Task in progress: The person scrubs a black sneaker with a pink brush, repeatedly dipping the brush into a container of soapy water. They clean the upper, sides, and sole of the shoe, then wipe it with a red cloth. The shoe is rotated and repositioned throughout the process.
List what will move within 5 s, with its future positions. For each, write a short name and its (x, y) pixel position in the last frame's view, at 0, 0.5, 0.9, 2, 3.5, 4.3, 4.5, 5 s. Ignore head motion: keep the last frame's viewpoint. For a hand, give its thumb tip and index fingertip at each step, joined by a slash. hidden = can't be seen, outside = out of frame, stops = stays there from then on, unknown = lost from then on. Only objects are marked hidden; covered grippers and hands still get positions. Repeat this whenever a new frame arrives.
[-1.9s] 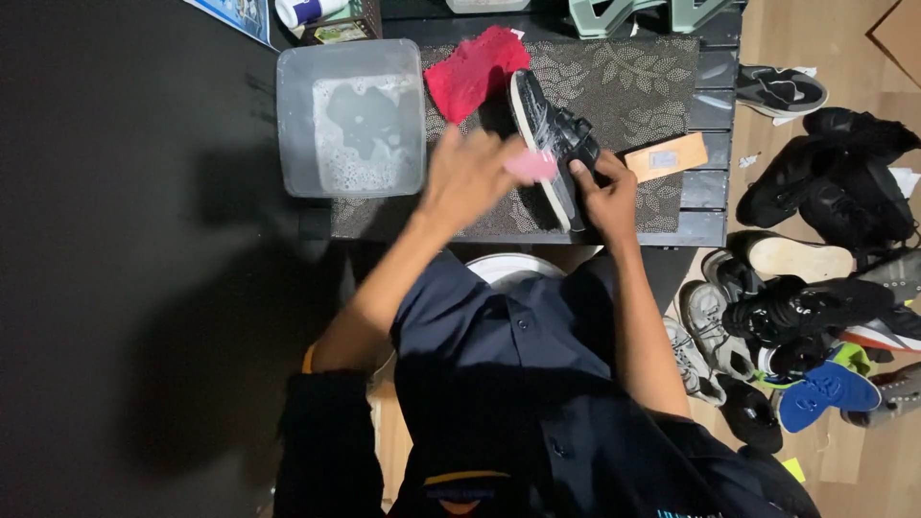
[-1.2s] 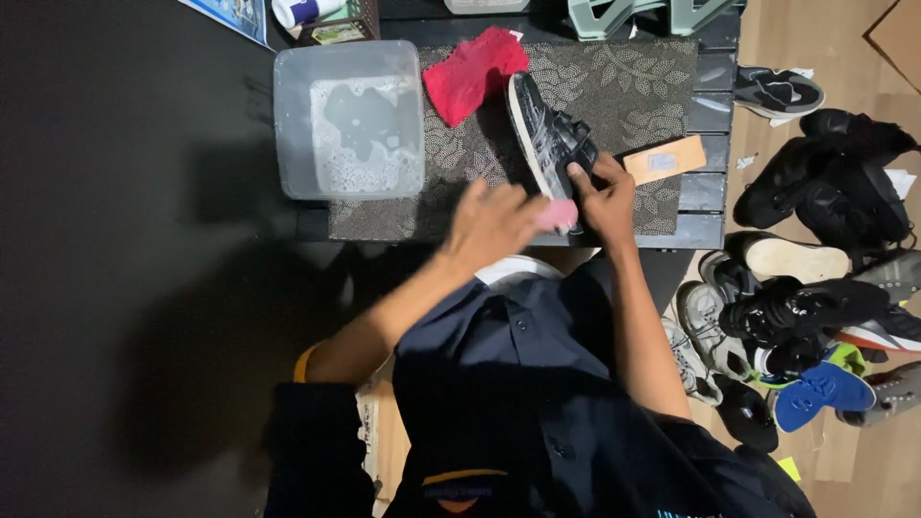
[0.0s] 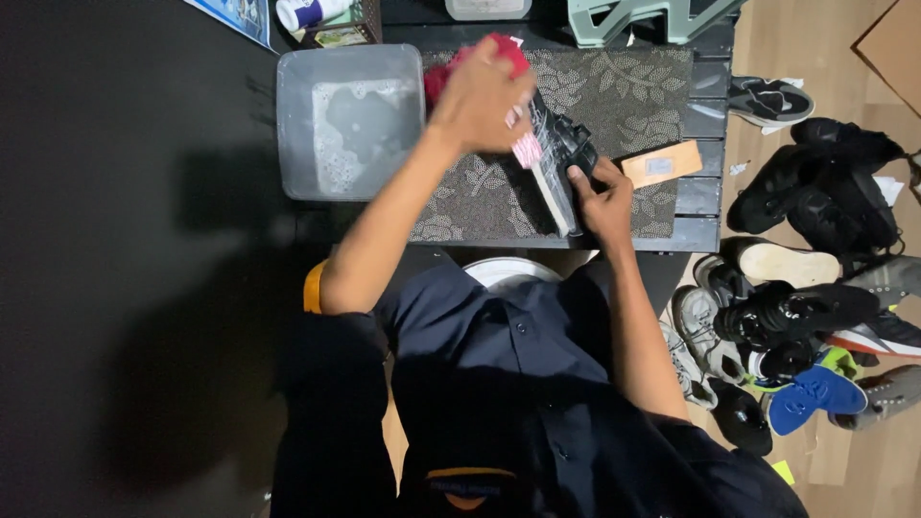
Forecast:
pink scrub brush: (524, 144) (527, 134) (530, 156) (528, 151) (507, 84) (510, 118) (507, 77) (539, 211)
left hand: (531, 115)/(523, 88) (521, 96)/(529, 53) (528, 121)/(543, 90) (512, 118)/(536, 91) (499, 95)/(516, 76) (504, 147)/(522, 115) (494, 97)/(512, 68) (539, 229)/(548, 206)

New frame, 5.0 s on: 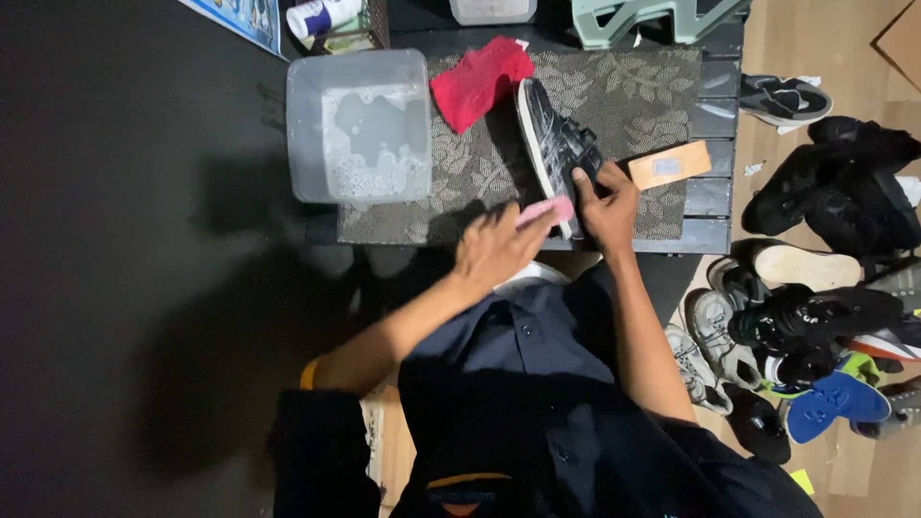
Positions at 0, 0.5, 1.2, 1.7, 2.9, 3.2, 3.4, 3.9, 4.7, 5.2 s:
pink scrub brush: (545, 213) (543, 228) (542, 216) (525, 181) (543, 228) (557, 230) (514, 140) (557, 184) (582, 193) (607, 172)
left hand: (545, 232)/(555, 209) (539, 250)/(552, 228) (532, 234)/(552, 221) (528, 200)/(531, 188) (540, 253)/(550, 234) (549, 248)/(562, 233) (503, 169)/(519, 139) (553, 225)/(548, 176) (591, 277)/(577, 229) (603, 289)/(611, 282)
right hand: (577, 172)/(577, 174) (573, 177)/(574, 180) (576, 175)/(577, 175) (576, 175)/(576, 175) (578, 179)/(579, 181) (578, 176)/(579, 181) (582, 174)/(583, 183) (580, 194)/(628, 148) (573, 199)/(591, 164) (608, 178)/(636, 129)

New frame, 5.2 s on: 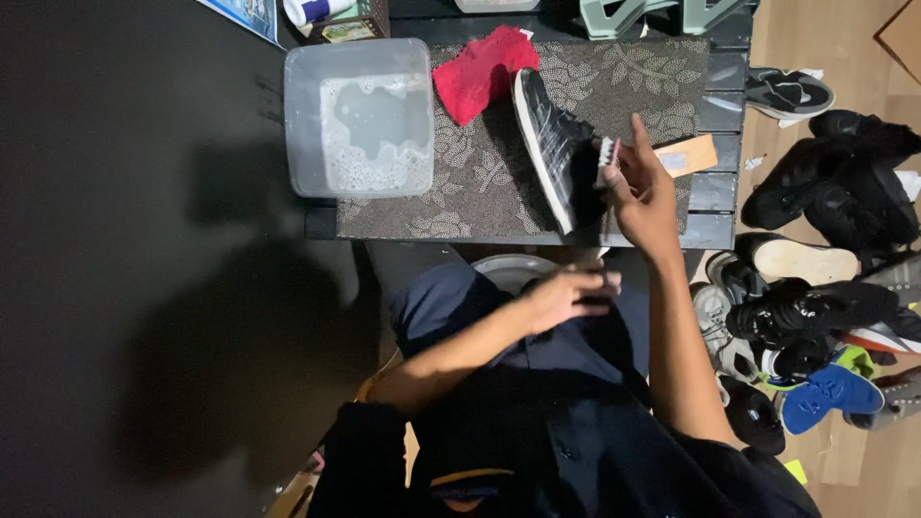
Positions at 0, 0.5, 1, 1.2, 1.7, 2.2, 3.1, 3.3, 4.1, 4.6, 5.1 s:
black sneaker with white sole: (558, 152) (559, 149) (549, 148) (533, 135) (535, 137) (549, 153) (545, 180) (541, 191) (536, 195) (538, 191) (546, 169)
pink scrub brush: (607, 163) (601, 161) (574, 181) (545, 191) (554, 182) (525, 176) (476, 232) (560, 164) (594, 141) (563, 151) (524, 187)
left hand: (603, 281)/(610, 274) (581, 259)/(597, 254) (550, 242)/(530, 226) (522, 202)/(487, 197) (514, 196)/(462, 180) (533, 210)/(511, 193) (516, 214)/(507, 215) (518, 214)/(510, 212) (510, 218)/(510, 226) (513, 217)/(509, 237) (510, 210)/(506, 226)
right hand: (609, 168)/(637, 117) (605, 168)/(616, 114) (567, 192)/(578, 153) (541, 201)/(546, 162) (555, 197)/(562, 154) (529, 199)/(531, 154) (483, 250)/(486, 240) (561, 178)/(567, 173) (594, 157)/(595, 146) (575, 172)/(569, 144) (540, 208)/(533, 192)

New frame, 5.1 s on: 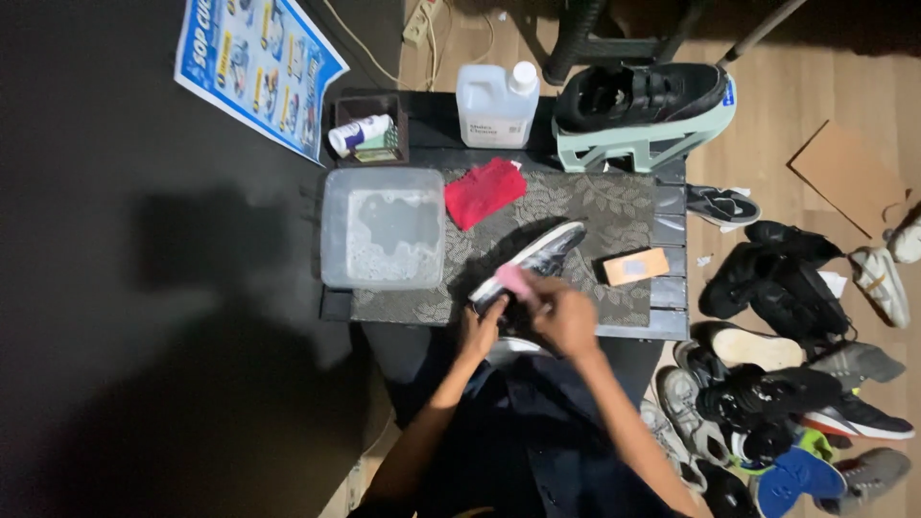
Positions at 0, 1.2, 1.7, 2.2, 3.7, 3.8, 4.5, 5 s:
black sneaker with white sole: (532, 265) (525, 273) (529, 263) (512, 227) (496, 234) stops
pink scrub brush: (515, 282) (519, 279) (527, 265) (575, 249) (537, 198) (534, 195) (536, 192) (528, 220)
left hand: (501, 300)/(498, 315) (497, 297)/(498, 318) (510, 280)/(487, 274) (516, 189)/(509, 164) (490, 190)/(498, 174) (489, 188)/(496, 174) (492, 196)/(500, 179) (490, 197)/(498, 181)
right hand: (530, 301)/(524, 286) (534, 297)/(524, 284) (536, 288)/(530, 259) (571, 269)/(571, 235) (539, 208)/(540, 198) (540, 207)/(542, 197) (535, 202)/(540, 186) (531, 231)/(532, 216)

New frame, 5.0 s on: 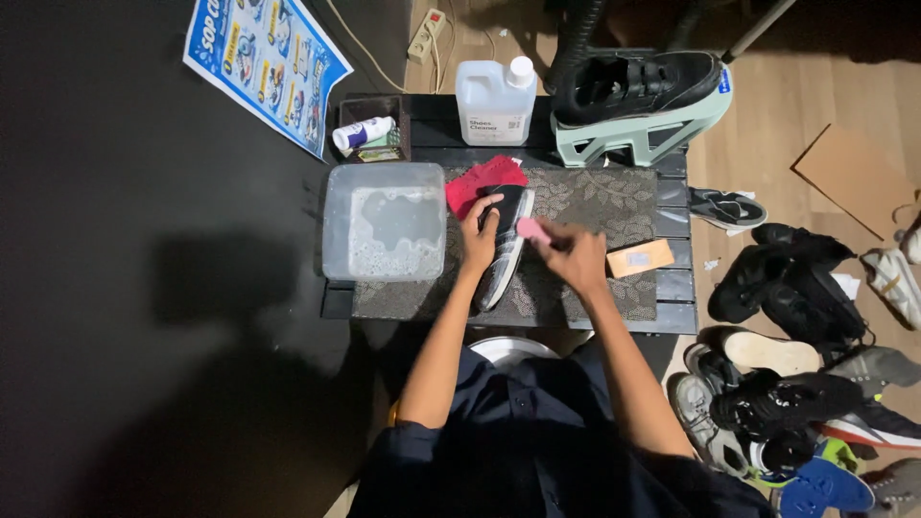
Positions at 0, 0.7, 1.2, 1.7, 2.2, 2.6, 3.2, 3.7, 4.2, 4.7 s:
black sneaker with white sole: (504, 246) (503, 249) (504, 246) (504, 247) (519, 230) (508, 220) (516, 221) (517, 226) (528, 228) (523, 232)
pink scrub brush: (534, 232) (540, 206) (527, 258) (533, 242) (597, 195) (585, 213) (579, 207) (534, 226) (534, 240) (529, 257)
left hand: (496, 210)/(504, 194) (496, 211)/(504, 196) (495, 210)/(502, 195) (497, 211)/(503, 195) (491, 210)/(483, 189) (547, 253)/(495, 232) (545, 279)/(531, 235) (506, 266)/(511, 279) (511, 268)/(516, 273) (496, 258)/(494, 250)
right hand: (536, 243)/(537, 229) (538, 219)/(542, 200) (531, 269)/(532, 262) (535, 245)/(554, 270) (600, 222)/(608, 186) (592, 236)/(590, 204) (575, 231)/(578, 208) (518, 260)/(531, 233) (530, 260)/(537, 237) (521, 271)/(523, 243)

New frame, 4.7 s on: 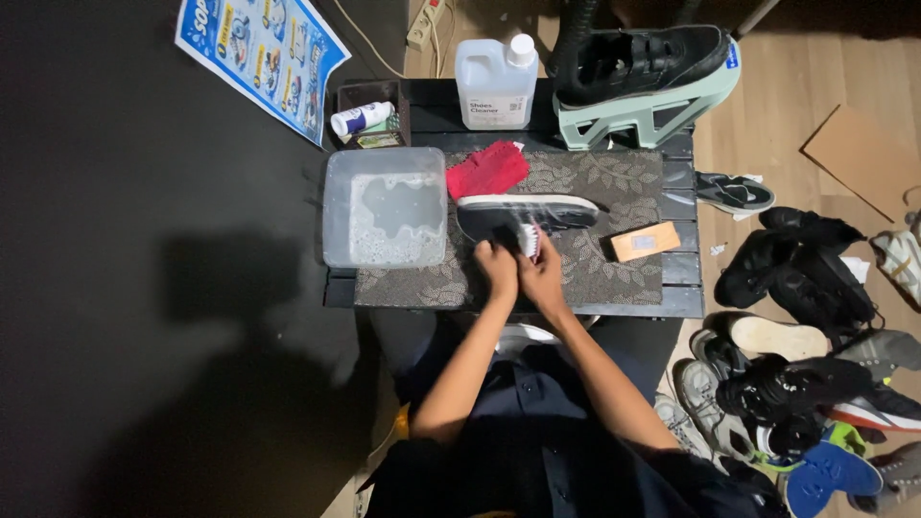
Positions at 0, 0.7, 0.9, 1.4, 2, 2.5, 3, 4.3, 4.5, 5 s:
pink scrub brush: (530, 240) (527, 230) (529, 233) (520, 235) (487, 253) (485, 254) (523, 226) (502, 228) (568, 189) (499, 223)
left hand: (497, 244)/(495, 236) (522, 244)/(507, 236) (522, 241)/(525, 244) (521, 240)/(526, 236) (533, 270)/(546, 261) (519, 249)/(531, 238) (526, 250)/(528, 255) (534, 249)/(538, 228) (533, 230)/(541, 235) (533, 241)/(531, 233)
right hand: (522, 255)/(523, 226) (536, 251)/(533, 231) (539, 249)/(536, 240) (532, 254)/(535, 241) (506, 278)/(497, 243) (497, 282)/(488, 251) (535, 255)/(532, 224) (541, 241)/(535, 220) (577, 220)/(574, 198) (523, 249)/(517, 221)

